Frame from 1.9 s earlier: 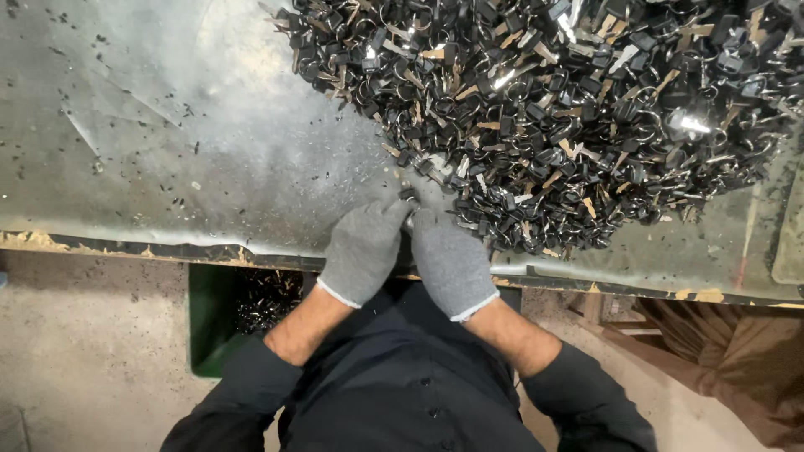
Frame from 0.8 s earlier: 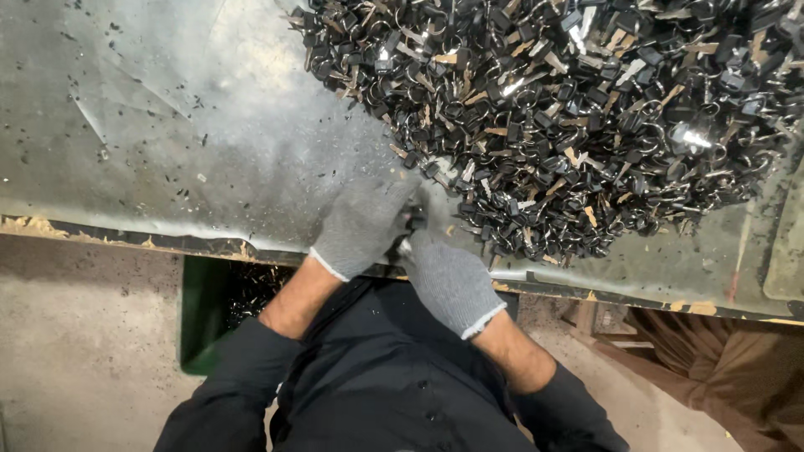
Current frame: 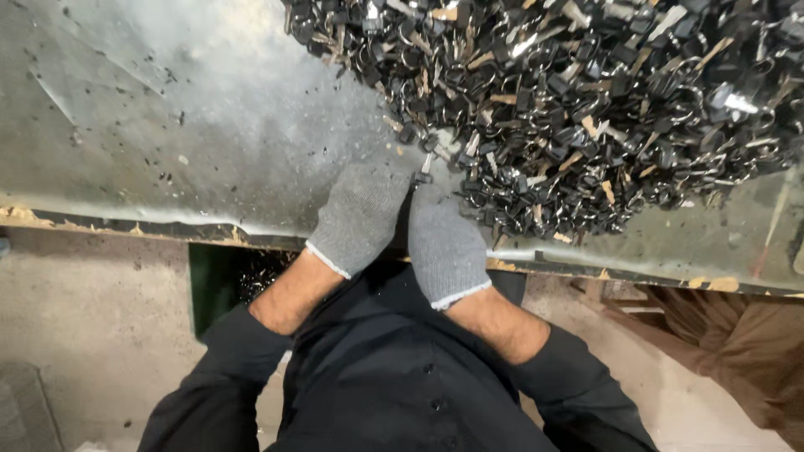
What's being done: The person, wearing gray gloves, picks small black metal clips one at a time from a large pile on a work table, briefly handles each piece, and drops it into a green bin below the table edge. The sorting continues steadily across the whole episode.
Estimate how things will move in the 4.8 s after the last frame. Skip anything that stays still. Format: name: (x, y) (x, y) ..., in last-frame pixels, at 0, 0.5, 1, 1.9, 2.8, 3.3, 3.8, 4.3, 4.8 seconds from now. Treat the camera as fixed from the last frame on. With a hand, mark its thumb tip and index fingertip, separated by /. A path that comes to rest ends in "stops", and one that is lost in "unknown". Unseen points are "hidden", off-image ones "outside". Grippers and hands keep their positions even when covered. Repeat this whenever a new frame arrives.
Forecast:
black-headed keys on a ring: (403, 132) (403, 132) (403, 132) (403, 132) (403, 132) (403, 132) (449, 170) (432, 180) (429, 175)
small metal hand tool: (432, 200) (436, 193) (424, 198) (431, 194) (431, 199) (428, 209) (435, 226) (437, 207) (426, 194)
left hand: (402, 194)/(416, 168) (399, 199)/(412, 168) (399, 198)/(412, 180) (402, 205)/(407, 189) (406, 214)/(399, 208) (405, 178)/(401, 167) (450, 182)/(429, 171) (407, 192)/(403, 176) (406, 192)/(407, 179)
right hand: (436, 220)/(441, 208) (426, 203)/(434, 198) (443, 209)/(450, 192) (435, 201)/(449, 194) (429, 223)/(443, 188) (426, 226)/(446, 197) (437, 242)/(451, 218) (429, 218)/(447, 201) (431, 207)/(444, 197)

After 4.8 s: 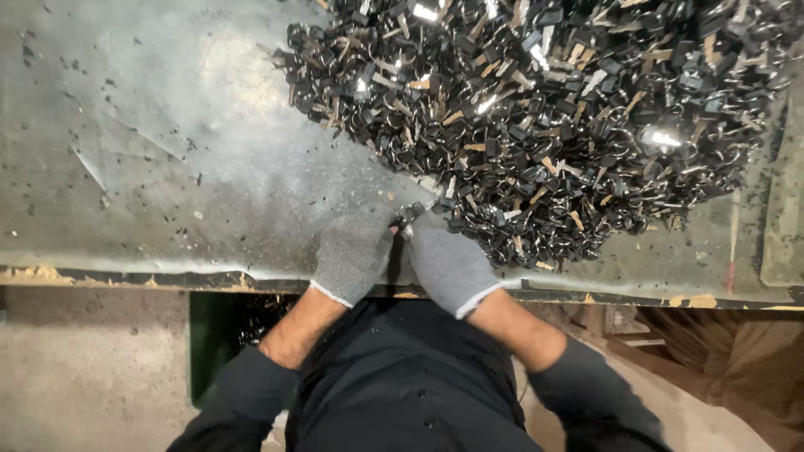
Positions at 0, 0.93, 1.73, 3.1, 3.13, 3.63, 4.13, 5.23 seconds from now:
small metal hand tool: (408, 231) hidden (416, 219) (416, 241) (411, 242) (407, 225) (395, 248) (411, 223)
left hand: (390, 230)/(390, 218) (394, 226)/(406, 204) (393, 227)/(394, 220) (394, 235)/(385, 230) (394, 236)/(386, 230) (393, 238)/(384, 239) (398, 216)/(403, 196) (393, 235)/(402, 211)
right hand: (413, 243)/(425, 233) (428, 231)/(437, 223) (417, 237)/(425, 235) (422, 252)/(434, 232) (423, 251)/(432, 232) (418, 237)/(428, 229) (395, 265)/(414, 252) (414, 241)/(427, 230)

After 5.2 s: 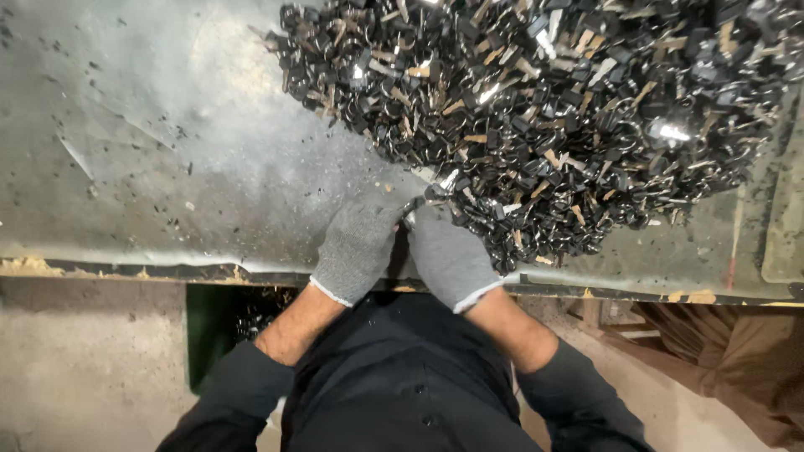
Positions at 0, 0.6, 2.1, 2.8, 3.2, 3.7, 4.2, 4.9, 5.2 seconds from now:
black-headed keys on a ring: hidden hidden (451, 210) (421, 208) (406, 217) (408, 208) (398, 205) (398, 216) (396, 212)
small metal hand tool: (411, 218) (406, 228) (468, 228) (434, 222) (416, 246) (417, 236) (417, 225) (410, 242) (406, 236)
left hand: (392, 231)/(402, 206) (384, 234)/(402, 209) (418, 203)/(440, 183) (404, 244)/(397, 233) (392, 231)/(389, 215) (385, 235)/(391, 218) (388, 234)/(393, 215) (388, 239)/(378, 238) (385, 246)/(381, 247)
right hand: (414, 236)/(428, 225) (423, 240)/(428, 228) (469, 236)/(475, 221) (427, 230)/(433, 204) (410, 259)/(422, 232) (424, 246)/(428, 222) (412, 249)/(410, 236) (419, 258)/(431, 251) (396, 256)/(407, 228)

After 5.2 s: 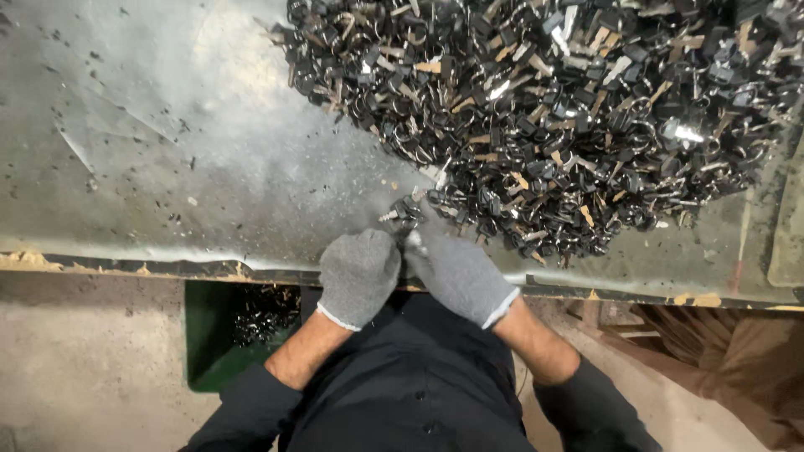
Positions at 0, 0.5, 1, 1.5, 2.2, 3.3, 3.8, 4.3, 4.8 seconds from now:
small metal hand tool: (413, 239) (418, 233) (414, 258) (415, 234) (414, 235) (410, 222) (403, 224) (406, 225) (403, 235)
left hand: (392, 248)/(388, 249) (397, 244)/(386, 246) (397, 229)/(391, 196) (388, 234)/(388, 218) (386, 236)/(386, 221) (387, 232)/(387, 217) (381, 227)/(386, 217) (386, 231)/(386, 229) (387, 239)/(397, 217)
right hand: (403, 259)/(414, 230) (410, 256)/(424, 224) (416, 273)/(424, 265) (406, 246)/(424, 236) (409, 249)/(429, 233) (414, 240)/(427, 221) (413, 241)/(419, 232) (417, 236)/(426, 225) (408, 250)/(419, 233)

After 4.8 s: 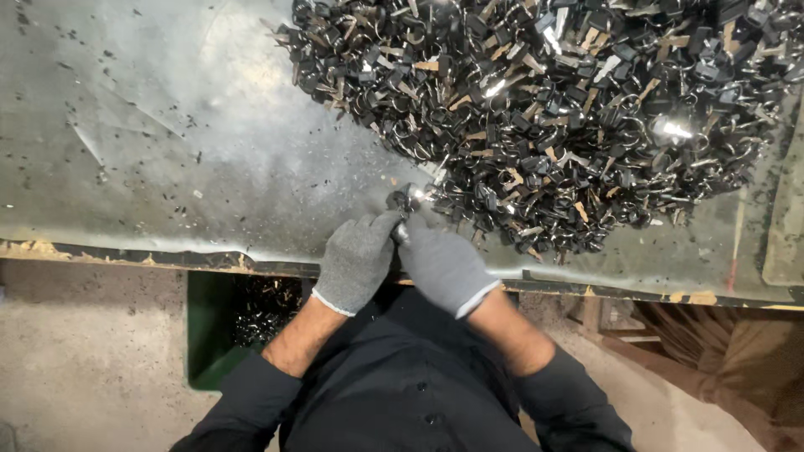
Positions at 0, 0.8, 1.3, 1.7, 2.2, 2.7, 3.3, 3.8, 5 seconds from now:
small metal hand tool: (402, 234) (418, 244) (445, 227) (412, 224) (415, 218) (413, 223) (413, 228) (404, 230) (436, 224)
left hand: (386, 237)/(396, 215) (387, 265)/(371, 276) (389, 222)/(390, 193) (389, 222)/(392, 204) (390, 221)/(389, 208) (381, 222)/(394, 187) (390, 231)/(383, 227) (382, 234)/(396, 215) (396, 220)/(397, 196)
right hand: (407, 249)/(418, 232) (414, 256)/(428, 244) (435, 237)/(451, 238) (404, 238)/(418, 223) (410, 231)/(422, 218) (419, 231)/(430, 217) (414, 238)/(428, 207) (419, 248)/(425, 238) (426, 234)/(448, 232)

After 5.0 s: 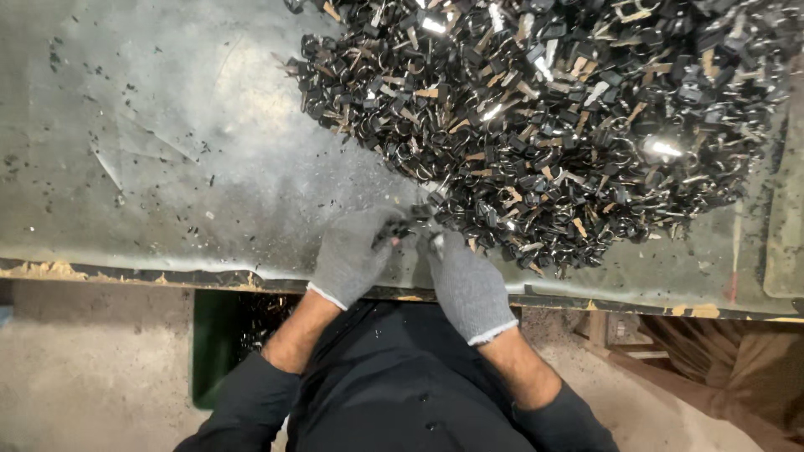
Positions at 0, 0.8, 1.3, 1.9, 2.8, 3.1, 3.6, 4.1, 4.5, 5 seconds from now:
black-headed keys on a ring: hidden hidden hidden hidden hidden hidden hidden (436, 216) (415, 224) (418, 226)
small metal hand tool: (437, 242) (413, 237) (405, 245) (416, 253) (421, 242) (420, 244) (418, 251) (427, 255) (436, 257) (429, 239)
left hand: (398, 239)/(399, 216) (392, 247)/(397, 234) (389, 249)/(402, 227) (395, 254)/(390, 252) (402, 253)/(393, 254) (402, 248)/(394, 248) (427, 215)/(437, 199) (421, 218)/(444, 192) (401, 239)/(397, 209) (401, 249)/(404, 227)
right hand: (428, 252)/(449, 250) (425, 245)/(428, 211) (421, 256)/(427, 245) (432, 258)/(437, 250) (421, 251)/(433, 227) (429, 250)/(444, 237) (420, 267)/(436, 242) (422, 269)/(439, 248) (431, 274)/(444, 250) (424, 256)/(438, 241)

